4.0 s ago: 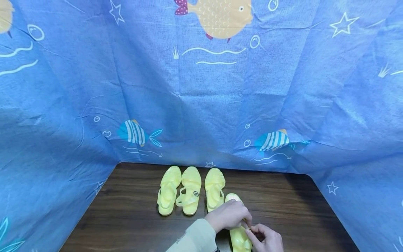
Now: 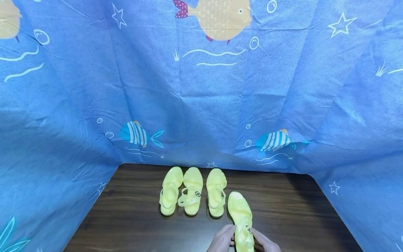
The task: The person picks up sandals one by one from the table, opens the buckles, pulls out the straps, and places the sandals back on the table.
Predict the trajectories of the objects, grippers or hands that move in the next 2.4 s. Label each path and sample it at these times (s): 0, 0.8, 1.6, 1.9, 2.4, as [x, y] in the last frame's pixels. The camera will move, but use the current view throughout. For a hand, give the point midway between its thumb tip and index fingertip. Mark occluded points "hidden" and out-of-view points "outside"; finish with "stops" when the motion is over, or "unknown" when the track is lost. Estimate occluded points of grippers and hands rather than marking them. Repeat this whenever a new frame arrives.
yellow jelly sandal: [242, 221] [240, 203] [237, 194] stops
left hand: [241, 233] [242, 220] stops

